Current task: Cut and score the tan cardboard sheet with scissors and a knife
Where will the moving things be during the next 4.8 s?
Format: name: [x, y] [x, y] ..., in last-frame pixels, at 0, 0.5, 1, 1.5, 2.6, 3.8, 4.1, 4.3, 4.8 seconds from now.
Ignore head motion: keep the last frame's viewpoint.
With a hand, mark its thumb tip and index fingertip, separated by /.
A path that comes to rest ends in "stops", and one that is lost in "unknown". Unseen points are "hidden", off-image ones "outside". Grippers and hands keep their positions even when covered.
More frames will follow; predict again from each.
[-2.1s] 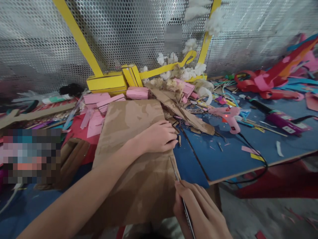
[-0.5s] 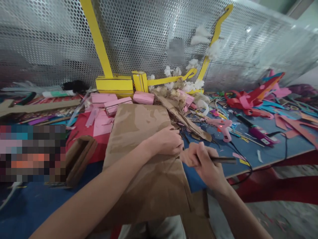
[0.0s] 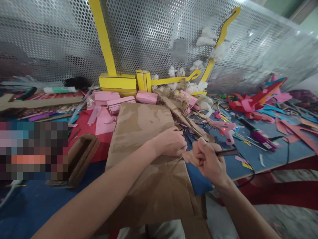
tan cardboard sheet: [148, 161] [148, 160] [148, 161] [148, 161] [149, 158] [149, 160] [149, 160] [149, 161] [149, 153]
metal craft knife: [215, 153] [219, 163] [221, 165] [218, 167] [217, 168] [204, 159] [204, 162] [204, 165] [207, 169]
right hand: [199, 138]/[206, 161] [197, 147]/[207, 169] [202, 146]/[209, 170] [199, 148]/[206, 171] [200, 147]/[203, 172] [188, 157]/[194, 169] [188, 160]/[193, 172] [189, 163]/[192, 173] [190, 165]/[191, 173]

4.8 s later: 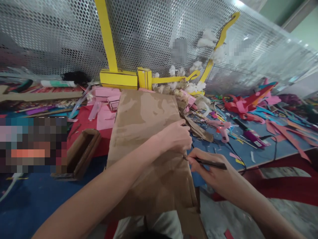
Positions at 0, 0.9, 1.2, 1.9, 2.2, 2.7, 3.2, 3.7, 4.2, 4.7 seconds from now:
tan cardboard sheet: [149, 149] [148, 155] [149, 151] [147, 155] [147, 147] [148, 154] [145, 153] [144, 145] [145, 154] [143, 152]
metal craft knife: [206, 163] [204, 163] [204, 161] [203, 165] [201, 157] [201, 158] [203, 164] [200, 154] [200, 157] [201, 165]
left hand: [189, 143]/[183, 144] [184, 143]/[180, 145] [187, 142]/[183, 144] [181, 142]/[178, 143] [186, 138]/[182, 140] [184, 139]/[179, 141] [180, 138]/[176, 141] [185, 134]/[180, 137] [180, 135]/[176, 138] [178, 134]/[173, 137]
right hand: [190, 159]/[191, 167] [191, 159]/[193, 168] [190, 160]/[191, 167] [190, 161]/[194, 171] [189, 158]/[187, 163] [189, 157]/[191, 165] [188, 159]/[194, 171] [189, 158]/[188, 163] [194, 161]/[187, 167] [187, 161]/[192, 173]

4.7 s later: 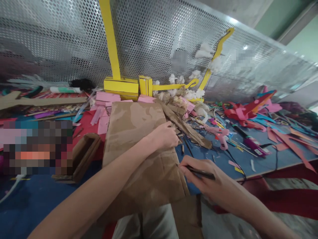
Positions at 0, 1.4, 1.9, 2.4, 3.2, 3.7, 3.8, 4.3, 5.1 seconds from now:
tan cardboard sheet: [141, 157] [141, 156] [138, 147] [136, 150] [128, 149] [133, 154] [134, 150] stops
metal craft knife: [197, 171] [201, 190] [194, 162] [192, 161] [203, 176] [211, 177] [198, 176] [197, 152] [169, 120]
narrow cardboard strip: hidden hidden hidden hidden [181, 172] [181, 172] [181, 170] [183, 148] [133, 130]
left hand: [176, 140]/[172, 142] [174, 138]/[169, 141] [176, 134]/[172, 136] [175, 133]/[170, 135] [160, 123]/[155, 127] [174, 122]/[171, 126] [179, 116]/[175, 123] [167, 143]/[165, 146] [138, 130]/[140, 129]
right hand: [183, 167]/[188, 180] [190, 188]/[183, 185] [181, 163]/[186, 172] [178, 162]/[179, 171] [188, 172]/[183, 173] [197, 171]/[193, 163] [187, 176]/[186, 170] [185, 148]/[181, 143] [170, 119]/[165, 118]

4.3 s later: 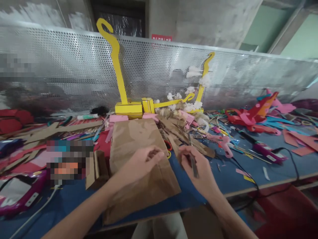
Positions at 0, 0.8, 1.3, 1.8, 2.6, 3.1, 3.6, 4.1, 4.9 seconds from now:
metal craft knife: [193, 159] [165, 133] [157, 141] [155, 142] [156, 142] [165, 135] [155, 144] [164, 134] [164, 144]
narrow cardboard strip: [180, 157] [137, 144] [140, 140] [140, 140] [140, 139] [139, 139] [140, 140] [142, 142] [145, 149]
left hand: [164, 152]/[164, 156] [141, 144]/[143, 143] [140, 145]/[142, 144] [140, 146]/[142, 144] [140, 145]/[140, 149] [138, 144]/[141, 143] [139, 146]/[141, 146] [141, 147]/[145, 145] [147, 151]/[141, 156]
right hand: [181, 157]/[178, 152] [166, 132]/[163, 131] [158, 139]/[158, 142] [156, 140]/[157, 144] [157, 140]/[158, 143] [165, 133]/[166, 135] [156, 141]/[157, 145] [162, 135]/[163, 137] [156, 141]/[153, 143]

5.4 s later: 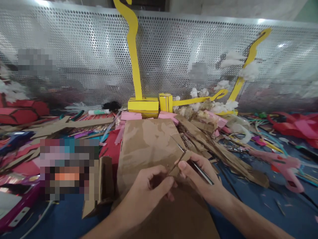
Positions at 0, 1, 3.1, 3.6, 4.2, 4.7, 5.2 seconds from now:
metal craft knife: [195, 165] [196, 166] [231, 188] stops
narrow cardboard strip: [174, 167] [177, 168] [157, 160] [150, 151] [153, 154] [138, 150] [134, 150]
scissors with yellow and red handles: hidden hidden [233, 167] [189, 137] [200, 125] [181, 157] [181, 159]
left hand: [176, 178]/[175, 188] [168, 168]/[167, 191] [161, 162]/[160, 156] [152, 151]/[151, 156] [156, 153]/[153, 159] [155, 154]/[155, 157] [153, 155]/[152, 154]
right hand: [179, 163]/[181, 173] [179, 170]/[176, 166] [243, 179]/[236, 176] [188, 150]/[192, 134] [198, 136]/[200, 130] [180, 172]/[182, 151] [180, 172]/[186, 152]

